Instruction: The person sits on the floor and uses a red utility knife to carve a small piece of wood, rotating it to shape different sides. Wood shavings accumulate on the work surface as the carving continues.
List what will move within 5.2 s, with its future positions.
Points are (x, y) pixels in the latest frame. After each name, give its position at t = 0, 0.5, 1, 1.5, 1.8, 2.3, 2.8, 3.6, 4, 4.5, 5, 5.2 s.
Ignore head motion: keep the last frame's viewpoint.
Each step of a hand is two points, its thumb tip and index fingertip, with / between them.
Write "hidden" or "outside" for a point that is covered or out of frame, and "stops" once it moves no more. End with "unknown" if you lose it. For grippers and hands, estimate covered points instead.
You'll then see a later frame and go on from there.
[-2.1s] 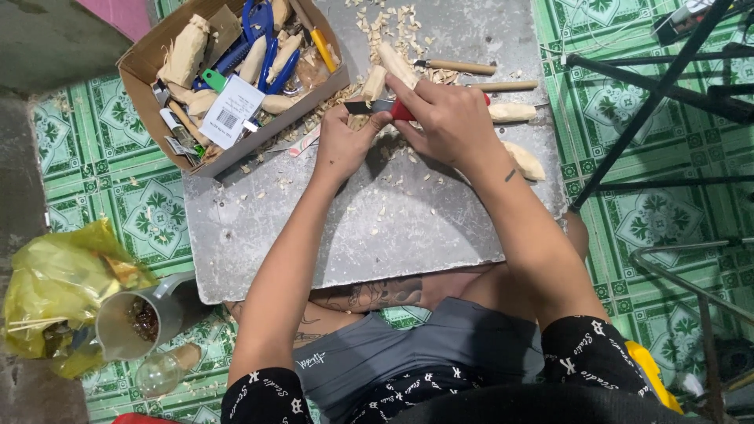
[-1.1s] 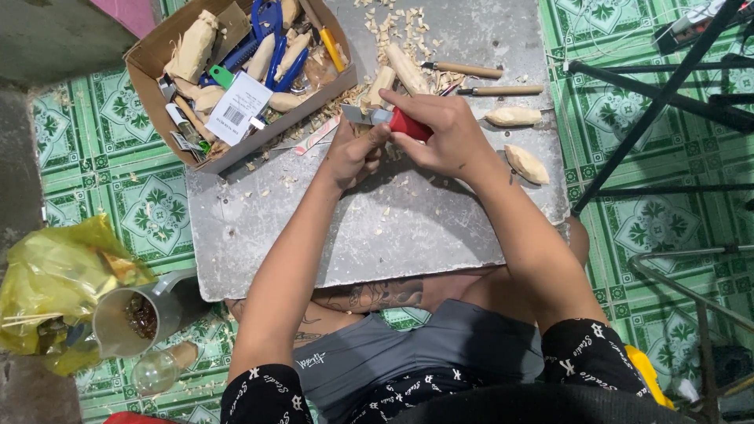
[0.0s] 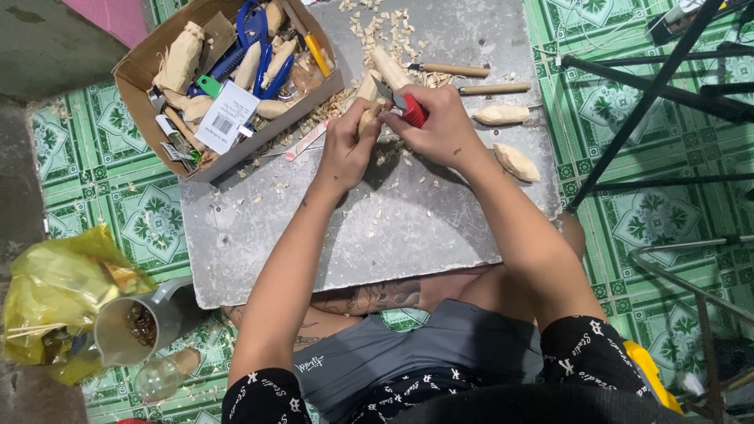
red utility knife: (406, 106) (401, 119) (438, 94) (426, 90) (418, 88) (410, 94) (387, 117) (391, 114) (390, 107) (390, 113) (388, 125) (388, 121)
small carved wood piece: (368, 118) (364, 126) (351, 108) (350, 98) (351, 104) (352, 112) (354, 125) (354, 126) (352, 115) (349, 120) (355, 131) (352, 125)
left hand: (378, 118)/(383, 125) (379, 122)/(385, 126) (359, 107)/(367, 118) (353, 97)/(364, 106) (352, 97)/(361, 109) (348, 93)/(363, 118) (382, 125)/(360, 141) (395, 120)/(368, 133) (385, 112)/(362, 127) (391, 119)/(368, 127) (400, 133)/(372, 146) (394, 125)/(373, 140)
right hand: (389, 114)/(391, 111) (399, 122)/(388, 113) (406, 91)/(409, 108) (401, 89)/(426, 104) (402, 98)/(414, 101) (399, 112)/(391, 73) (387, 131)/(376, 94) (394, 132)/(381, 85) (394, 128)/(386, 81) (391, 130)/(381, 89) (394, 140)/(375, 100) (392, 137)/(379, 96)

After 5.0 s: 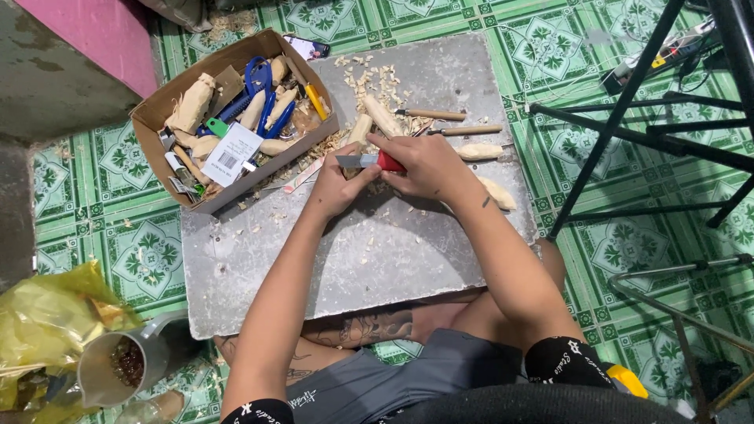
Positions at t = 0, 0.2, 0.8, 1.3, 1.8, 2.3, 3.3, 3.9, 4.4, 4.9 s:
red utility knife: (379, 160) (379, 157) (379, 148) (379, 144) (376, 147) (375, 154) (388, 134) (380, 157) (380, 147) (379, 151)
small carved wood piece: (350, 165) (347, 160) (343, 154) (340, 151) (336, 152) (340, 160) (339, 154) (346, 160) (344, 153) (339, 155)
left hand: (390, 166)/(366, 178) (385, 160)/(366, 173) (382, 153)/(363, 159) (365, 148)/(345, 157) (368, 146)/(345, 158) (372, 153)/(353, 166) (381, 145)/(354, 167) (385, 160)/(364, 171) (379, 153)/(356, 166) (377, 155)/(359, 163)
right hand: (385, 173)/(367, 139) (383, 171)/(371, 135) (381, 165)/(372, 125) (381, 164)/(372, 123) (379, 164)/(369, 127) (374, 170)/(362, 144) (384, 147)/(386, 112) (379, 168)/(368, 137) (384, 162)/(373, 124) (381, 164)/(368, 128)

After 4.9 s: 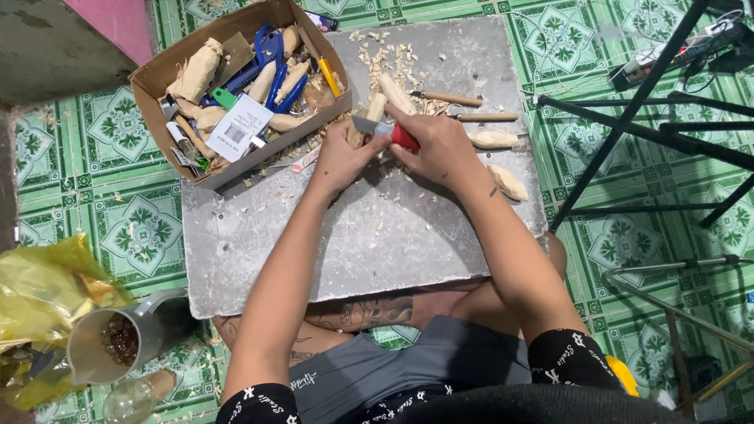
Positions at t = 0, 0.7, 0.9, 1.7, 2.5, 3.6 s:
red utility knife: (395, 133) (396, 129) (400, 117) (397, 134) (399, 127) (403, 133)
small carved wood piece: (356, 134) (358, 134) (348, 127) (361, 140) (357, 128) (403, 174)
left hand: (396, 137)/(376, 144) (392, 132)/(372, 143) (383, 121)/(360, 137) (401, 139)/(378, 149) (365, 115)/(373, 135) (402, 182)/(407, 141)
right hand: (395, 147)/(386, 108) (398, 148)/(390, 106) (398, 132)/(400, 94) (396, 146)/(388, 110) (401, 148)/(397, 116) (407, 144)/(406, 132)

